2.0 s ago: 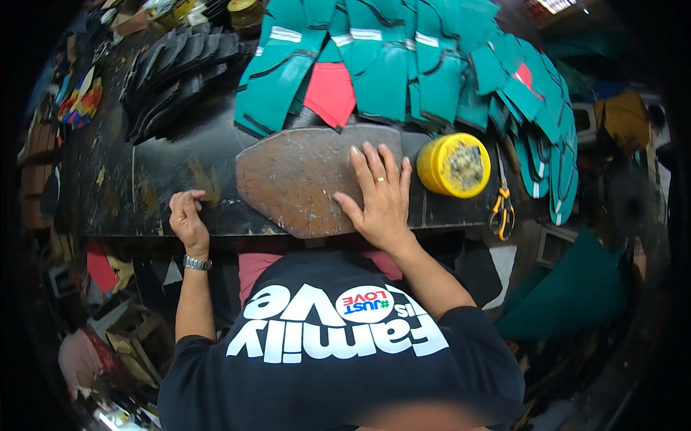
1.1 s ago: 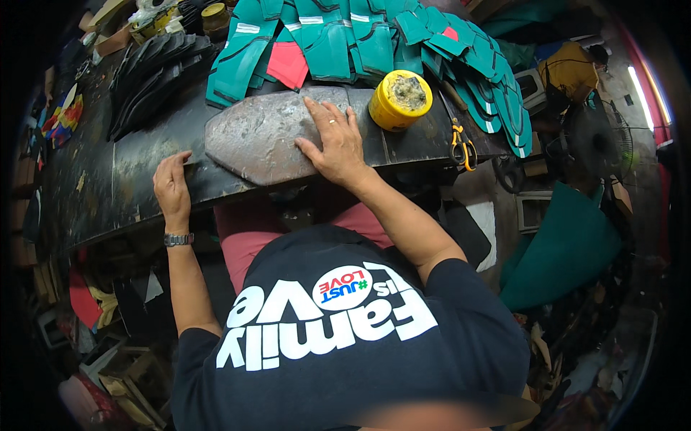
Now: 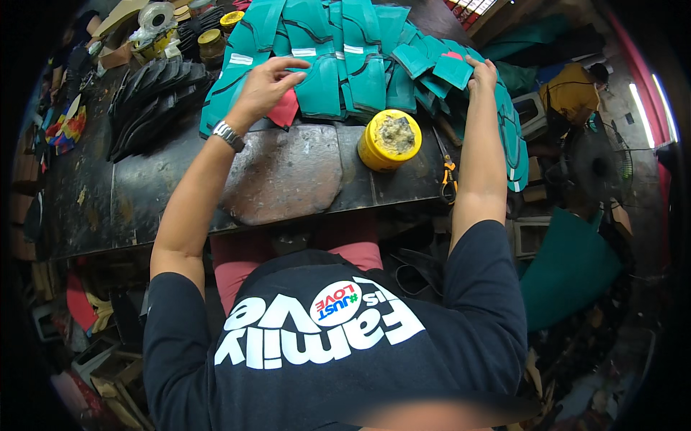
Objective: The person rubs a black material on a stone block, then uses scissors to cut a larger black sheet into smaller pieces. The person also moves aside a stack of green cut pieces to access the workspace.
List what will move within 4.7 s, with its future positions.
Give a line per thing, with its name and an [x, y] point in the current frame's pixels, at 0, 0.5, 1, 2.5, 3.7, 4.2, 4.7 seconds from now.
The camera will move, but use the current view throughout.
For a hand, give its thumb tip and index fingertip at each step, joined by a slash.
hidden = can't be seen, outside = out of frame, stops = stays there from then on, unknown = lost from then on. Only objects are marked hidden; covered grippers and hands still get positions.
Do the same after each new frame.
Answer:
green cut piece with red panel: [453, 65] [467, 60] [432, 72] [212, 62] [201, 68] stops
small bunch of green cut pieces: [465, 77] [465, 77] [465, 77] [465, 77] [436, 69] [465, 58] [275, 55]
left hand: [303, 76]/[307, 66] [410, 60]/[399, 63] [420, 80]/[407, 74] [220, 72]/[197, 49] [368, 110]/[375, 90] [375, 102]/[375, 86] [196, 86]/[186, 58]
right hand: [463, 56]/[482, 58] [479, 66]/[487, 65] [432, 83]/[459, 65] [347, 21]/outside [425, 64]/[454, 43] [476, 50]/[501, 40] [308, 6]/outside

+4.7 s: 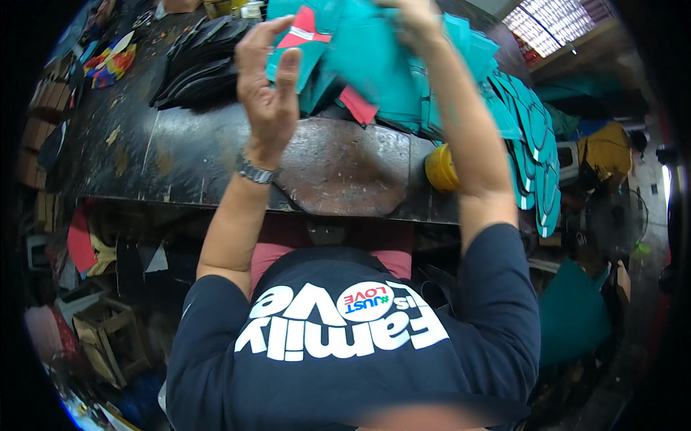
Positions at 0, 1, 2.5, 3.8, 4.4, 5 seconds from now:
small bunch of green cut pieces: [367, 48] [306, 59] stops
large stack of green cut pieces: [432, 81] [432, 81] [450, 80] [541, 99] [549, 122] [563, 159]
green cut piece with white stripe: hidden hidden hidden [458, 54] [462, 65] [478, 69]
left hand: [307, 55]/[298, 23] [411, 127]/[420, 103] [405, 110]/[404, 79] [418, 94]/[406, 67] [468, 65]/[463, 73] [455, 44]/[456, 39]
right hand: [404, 9]/outside [478, 74]/[505, 72] [451, 70]/[487, 54] [564, 99]/[561, 95] [577, 123]/[575, 109] [583, 172]/[575, 158]

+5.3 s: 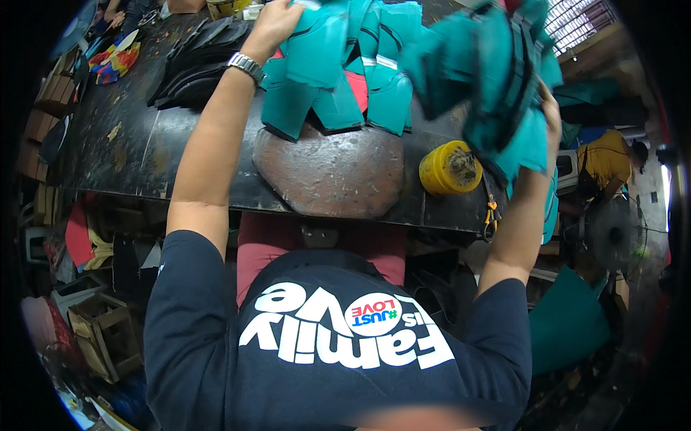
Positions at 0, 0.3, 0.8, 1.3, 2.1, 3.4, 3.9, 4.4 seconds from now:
flat brown stone slab: [329, 169] [329, 169] [329, 169] [329, 169] [330, 172] [357, 184] stops
large stack of green cut pieces: [499, 86] [327, 53] [309, 60] [303, 82] stops
left hand: [302, 11]/[303, 5] [234, 22]/[244, 20] [335, 98]/[330, 53] [329, 82]/[323, 38] [287, 161]/[270, 129] [319, 211]/[304, 146] [305, 201]/[295, 142] [310, 204]/[307, 147]
right hand: [537, 90]/[526, 69] [363, 20]/[370, 16] [338, 26]/[409, 9] [397, 91]/[440, 67] [387, 165]/[402, 131] [347, 250]/[337, 206] [321, 212]/[320, 166] [371, 191]/[392, 151]

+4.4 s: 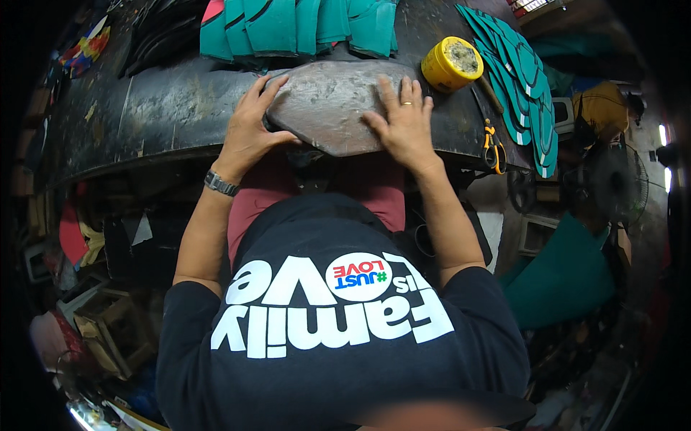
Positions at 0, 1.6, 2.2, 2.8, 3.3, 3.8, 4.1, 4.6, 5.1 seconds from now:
flat brown stone slab: [343, 108] [352, 103] [352, 103] [352, 103] [356, 104] [374, 103] [397, 104] [418, 103] [427, 101]
yellow glue tub: [451, 65] [451, 65] [451, 65] [451, 65] [443, 49] [445, 34] stops
orange-handled scissors: [489, 135] [489, 135] [489, 135] [489, 135] [489, 135] [489, 135] [488, 126] [480, 108] [485, 110]
left hand: [293, 137]/[284, 76] [226, 176]/[231, 171] [229, 175]/[224, 170] [289, 118]/[284, 80] [299, 139]/[292, 85] [323, 140]/[319, 96] [354, 142]/[349, 99] [376, 138]/[372, 92] [304, 103]/[307, 95]
right hand: [357, 116]/[376, 74] [265, 180]/[242, 156] [242, 168]/[239, 111] [345, 147]/[337, 92] [438, 52]/[485, 38] [436, 94]/[461, 64] [476, 138]/[495, 116] [484, 119]/[497, 104] [436, 182]/[448, 162]

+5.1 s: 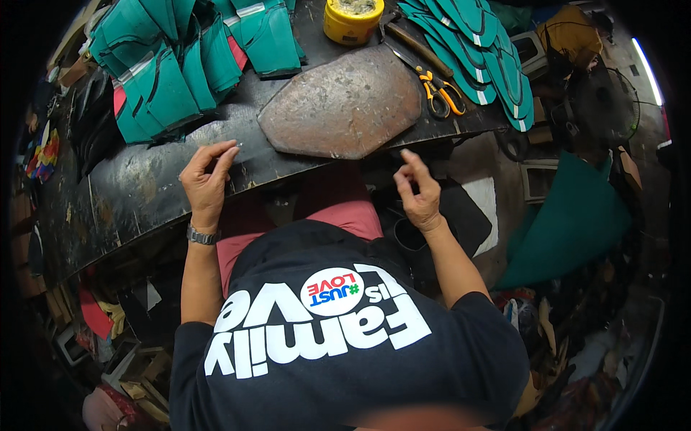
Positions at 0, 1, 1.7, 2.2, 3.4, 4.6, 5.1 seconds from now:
large black sheet: [437, 226] [437, 226] [437, 226] [433, 225] [249, 169] [230, 232] [253, 228]
left hand: [232, 151]/[231, 142] [252, 156]/[250, 151] [251, 160]/[249, 154] [272, 171]/[273, 166] [204, 158]/[206, 142] [160, 210]/[153, 199] [160, 222]/[155, 211]
right hand: [399, 176]/[405, 152] [411, 217]/[421, 187] [425, 196]/[447, 164] [461, 206]/[468, 177] [328, 147]/[350, 89] [338, 211]/[315, 176] [467, 109]/[438, 71]

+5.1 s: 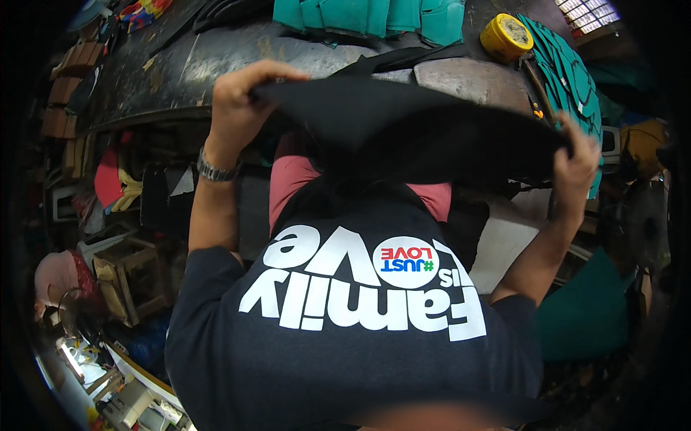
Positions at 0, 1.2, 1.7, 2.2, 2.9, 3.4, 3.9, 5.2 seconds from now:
orange-handled scissors: [537, 110] [537, 110] [537, 110] [537, 110] [537, 110] [537, 117] [536, 120] [455, 201]
large black sheet: [410, 129] [381, 58] [392, 67] [398, 79] [401, 87] [400, 87] [403, 91] [400, 96]
left hand: [292, 86]/[296, 74] [324, 59]/[323, 55] [342, 85]/[336, 60] [345, 102]/[318, 53] [347, 121]/[346, 87] [346, 123]/[343, 89] [345, 123]/[342, 90] [351, 113]/[345, 78]
right hand: [566, 148]/[559, 109] [428, 124]/[469, 84] [481, 99]/[506, 63] [470, 102]/[496, 73] [512, 122]/[528, 107] [530, 126]/[544, 113] [543, 138]/[552, 127] [470, 235]/[443, 194]

